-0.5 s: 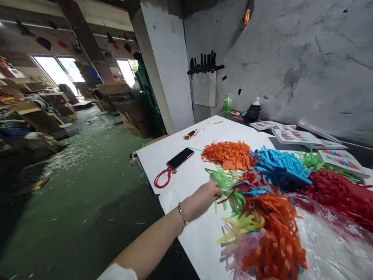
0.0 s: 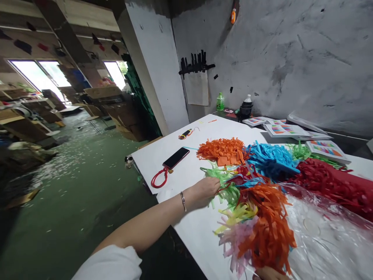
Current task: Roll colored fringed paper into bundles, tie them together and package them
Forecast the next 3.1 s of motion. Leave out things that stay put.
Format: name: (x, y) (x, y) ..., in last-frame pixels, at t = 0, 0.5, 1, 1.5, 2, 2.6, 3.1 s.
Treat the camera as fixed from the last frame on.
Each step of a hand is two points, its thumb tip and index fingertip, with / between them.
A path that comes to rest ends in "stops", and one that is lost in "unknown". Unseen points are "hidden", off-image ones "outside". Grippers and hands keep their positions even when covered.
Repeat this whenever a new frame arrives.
white string with needle: hidden (259, 243) (268, 233) (272, 257) outside outside outside
left hand: (219, 191)/(218, 194) (230, 196)/(233, 199) (262, 238)/(256, 244) (269, 242)/(258, 249) (286, 276)/outside outside outside

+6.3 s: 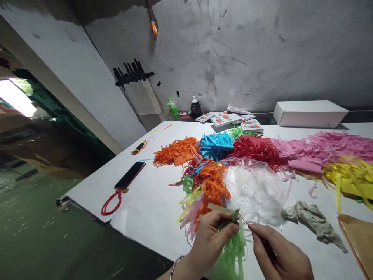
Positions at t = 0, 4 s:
white string with needle: (246, 224) (226, 212)
light green paper tassel: (231, 247) (217, 236)
left hand: (240, 226)/(238, 224) (184, 182)/(185, 197)
right hand: (256, 240)/(249, 231) (228, 210)/(227, 217)

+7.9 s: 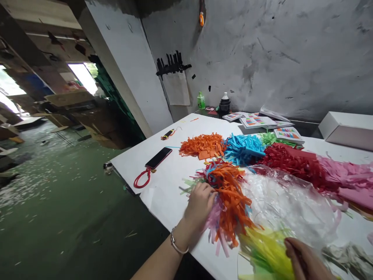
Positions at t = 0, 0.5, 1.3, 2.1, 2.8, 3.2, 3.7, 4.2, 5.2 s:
light green paper tassel: (263, 267) (292, 261) (294, 254) (306, 266) (290, 247) (298, 255) (298, 255) (291, 246) hidden
yellow paper tassel: (244, 253) (246, 259) (250, 256) (270, 258) (265, 269) (267, 270) (263, 270) (262, 277) hidden
pink paper tassel: (214, 218) (230, 224) (230, 223) (247, 237) (250, 237) (255, 236) (255, 235) (261, 246) (224, 240)
left hand: (215, 195)/(216, 195) (225, 207)/(223, 212) (212, 196)/(212, 199) (246, 239)/(248, 245) (256, 243)/(255, 246) (251, 237)/(259, 250) (253, 240)/(259, 251) (259, 252)/(267, 258) (232, 221)/(236, 224)

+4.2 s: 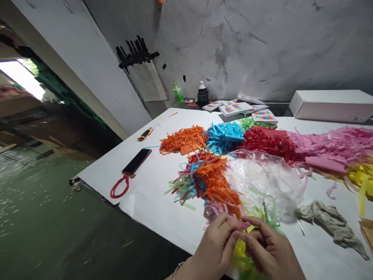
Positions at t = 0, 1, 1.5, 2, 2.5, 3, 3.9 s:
light green paper tassel: (265, 219) hidden hidden hidden hidden (262, 262) (269, 265)
yellow paper tassel: (242, 253) hidden hidden hidden (263, 257) (261, 247) (259, 231)
pink paper tassel: (238, 227) (210, 229) (218, 235) (228, 243) (240, 253) (233, 250) (257, 256)
red paper tassel: (195, 163) (195, 163) (197, 157) (224, 193) (231, 206) (236, 210) (238, 236)
left hand: (237, 232)/(246, 235) (214, 209)/(219, 211) (194, 151)/(196, 147) (227, 224)/(236, 225) (226, 230)/(236, 228) (225, 206)/(231, 199) (240, 218)/(238, 224)

